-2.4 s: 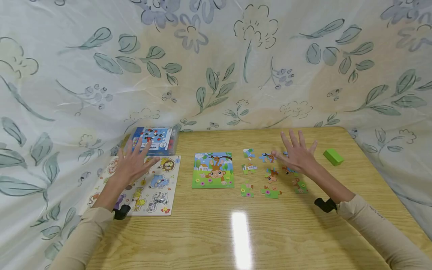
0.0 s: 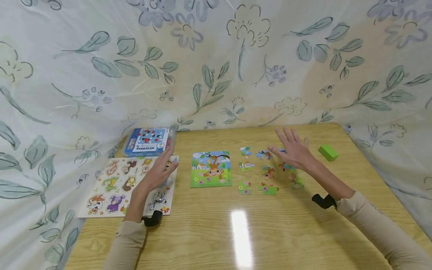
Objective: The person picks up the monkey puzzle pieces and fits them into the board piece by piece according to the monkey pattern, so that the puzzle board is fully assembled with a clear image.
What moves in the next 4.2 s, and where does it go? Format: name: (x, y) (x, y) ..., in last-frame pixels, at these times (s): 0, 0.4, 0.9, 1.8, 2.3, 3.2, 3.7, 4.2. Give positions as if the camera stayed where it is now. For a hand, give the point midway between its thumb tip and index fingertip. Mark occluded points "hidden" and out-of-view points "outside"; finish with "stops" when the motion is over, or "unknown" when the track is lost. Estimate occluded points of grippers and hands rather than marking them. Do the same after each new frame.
blue corner puzzle piece with cloud and leaves: (246, 151) (246, 151) (246, 151) (246, 151) (246, 151) (245, 151) (245, 149) (217, 152)
left hand: (176, 155) (183, 159) (189, 163) (194, 168) (194, 169) (196, 171) stops
right hand: (275, 137) (271, 138) (264, 138) (250, 146) (248, 150) (247, 154) (247, 153) (219, 155)

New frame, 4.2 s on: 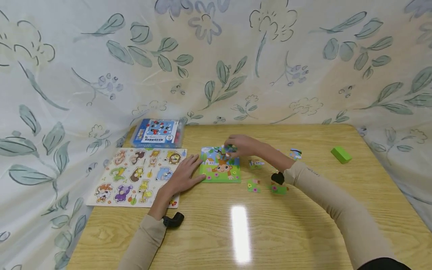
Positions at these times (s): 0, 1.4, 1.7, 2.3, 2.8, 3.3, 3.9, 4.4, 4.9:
blue corner puzzle piece with cloud and leaves: (227, 149) (207, 153) (207, 153) (207, 152) stops
right hand: (229, 152) (210, 157) (210, 157) (209, 157) (221, 148) (268, 148) (295, 147) (288, 149) (283, 151)

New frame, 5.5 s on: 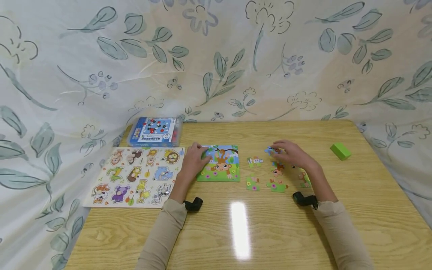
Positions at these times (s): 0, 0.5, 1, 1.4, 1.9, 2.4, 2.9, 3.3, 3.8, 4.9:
blue puzzle piece with branch and monkey tail: (272, 151) (272, 151) (271, 151) (272, 151) (272, 148) (260, 141) (231, 140) (218, 150) stops
right hand: (274, 151) (273, 152) (272, 153) (274, 154) (276, 152) (262, 146) (234, 144) (222, 151) (220, 153) (217, 155)

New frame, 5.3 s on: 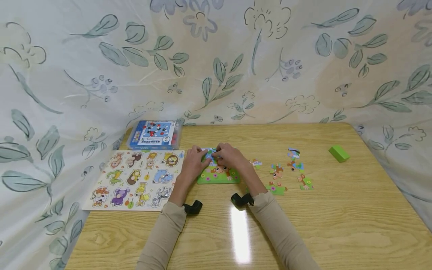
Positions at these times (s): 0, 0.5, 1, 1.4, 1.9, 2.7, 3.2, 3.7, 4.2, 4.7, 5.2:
left hand: (210, 154) (210, 154) (210, 154) (210, 155) (211, 155) (210, 155) (211, 154) (210, 153) (209, 154) (216, 156) (219, 161)
right hand: (215, 158) (215, 157) (215, 157) (221, 153) (256, 145) (301, 151) (298, 152) (296, 152) (293, 154) (294, 154) (291, 156)

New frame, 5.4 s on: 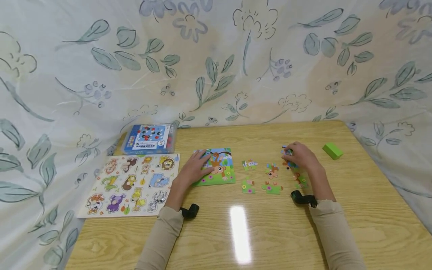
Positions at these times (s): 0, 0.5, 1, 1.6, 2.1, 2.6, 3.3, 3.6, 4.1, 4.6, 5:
blue corner puzzle piece with dark branch: (287, 151) (287, 150) (272, 142) (229, 144) (224, 145) (225, 151) stops
right hand: (286, 155) (285, 151) (271, 143) (229, 147) (223, 150) (223, 155) (223, 159) stops

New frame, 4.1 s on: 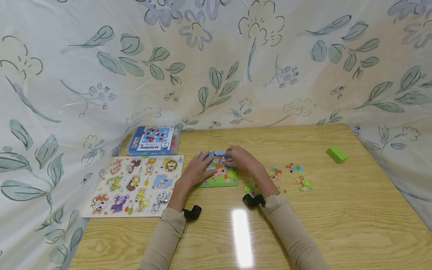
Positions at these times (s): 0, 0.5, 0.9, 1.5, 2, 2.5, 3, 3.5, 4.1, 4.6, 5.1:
green puzzle piece with white house: (252, 169) (252, 169) (252, 169) (252, 169) (252, 169) (252, 168) (253, 169) (253, 168) (252, 167) (250, 165) (244, 163)
right hand: (226, 164) (226, 165) (225, 164) (236, 159) (252, 168) (250, 171) (254, 171) (254, 171) (254, 170) (251, 167) (247, 167)

